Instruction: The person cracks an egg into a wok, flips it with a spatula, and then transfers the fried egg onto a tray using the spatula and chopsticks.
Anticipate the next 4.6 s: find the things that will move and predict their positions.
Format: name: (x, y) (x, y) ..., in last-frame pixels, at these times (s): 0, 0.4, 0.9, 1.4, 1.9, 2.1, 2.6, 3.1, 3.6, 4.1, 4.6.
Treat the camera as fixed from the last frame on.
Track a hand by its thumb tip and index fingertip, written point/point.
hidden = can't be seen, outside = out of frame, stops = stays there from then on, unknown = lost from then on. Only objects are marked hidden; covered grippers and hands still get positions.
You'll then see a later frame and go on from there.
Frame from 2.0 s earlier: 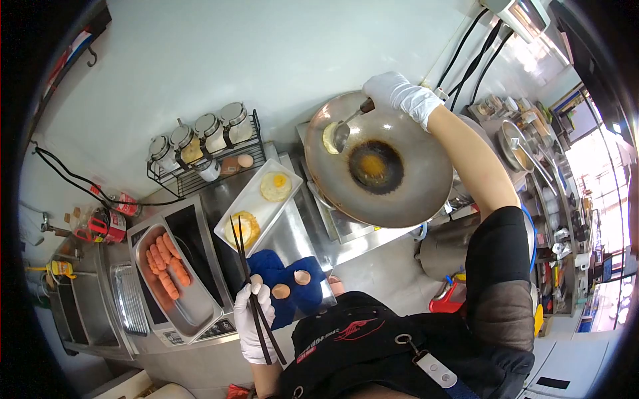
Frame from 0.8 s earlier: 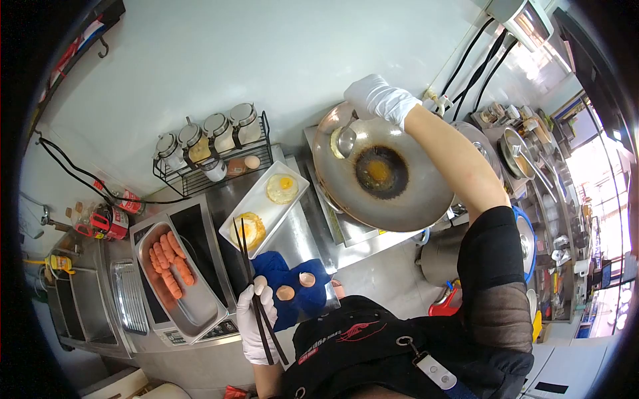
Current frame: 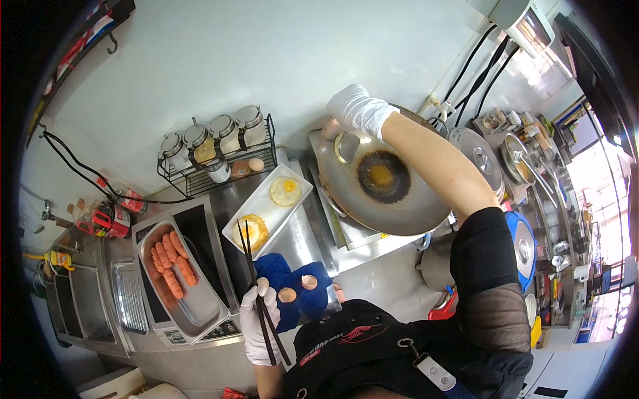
right hand: (337, 137)/(347, 116) (338, 136)/(346, 117) (334, 133)/(348, 117) (367, 107)/(367, 103) (349, 110)/(348, 107) (342, 112)/(340, 107) (341, 115)/(341, 108) (337, 117)/(336, 110) (338, 114)/(337, 111) (336, 122)/(335, 115) (331, 115)/(329, 112)

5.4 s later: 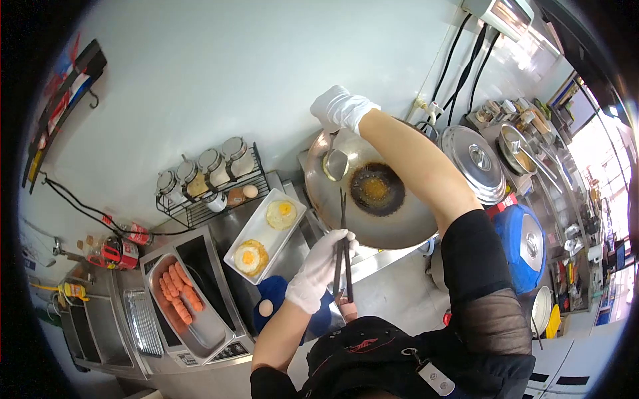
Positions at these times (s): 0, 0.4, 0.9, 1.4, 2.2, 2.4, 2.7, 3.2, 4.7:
metal spatula with a dark handle: (332, 148) (337, 142) (359, 139) (350, 152) (339, 148) (335, 152) (332, 154) (328, 152) (389, 148)
pair of long dark chopsticks: (343, 246) (353, 214) (343, 203) (346, 213) (344, 221) (344, 221) (344, 222) (343, 222) (341, 208)
fried egg: (332, 167) (336, 161) (343, 161) (339, 165) (334, 167) (332, 167) (330, 169) (330, 170) (343, 166)
left hand: (343, 231)/(348, 239) (354, 203)/(358, 207) (344, 192)/(348, 194) (345, 203)/(349, 206) (344, 208)/(346, 211) (344, 209)/(346, 213) (343, 209)/(346, 212) (343, 209)/(345, 212) (343, 198)/(346, 201)
right hand: (335, 121)/(334, 117) (337, 121)/(337, 116) (373, 122)/(375, 116) (343, 136)/(343, 133) (337, 132)/(339, 126) (328, 138)/(328, 131) (318, 138)/(317, 132) (319, 129)/(318, 128) (426, 149)/(430, 153)

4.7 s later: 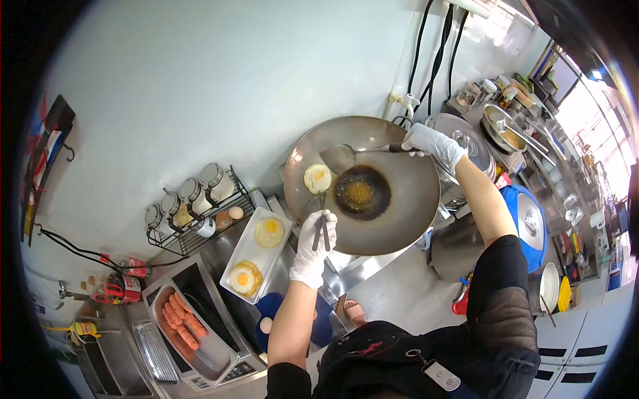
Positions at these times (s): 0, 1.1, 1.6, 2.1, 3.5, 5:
metal spatula with a dark handle: (363, 152) (346, 182) (339, 181) (339, 180) (275, 271) (279, 247)
pair of long dark chopsticks: (321, 221) (278, 299) (266, 311) (264, 310) (266, 318) (268, 310)
fried egg: (318, 179) (317, 184) (315, 189) (315, 189) (254, 245) (261, 249)
left hand: (322, 211)/(325, 214) (272, 284)/(280, 291) (259, 296)/(266, 304) (256, 296)/(263, 305) (264, 309)/(267, 313) (265, 301)/(270, 305)
right hand: (403, 147)/(407, 150) (369, 165)/(376, 166) (355, 157)/(360, 164) (355, 155)/(361, 157) (316, 272)/(322, 286) (316, 272)/(325, 263)

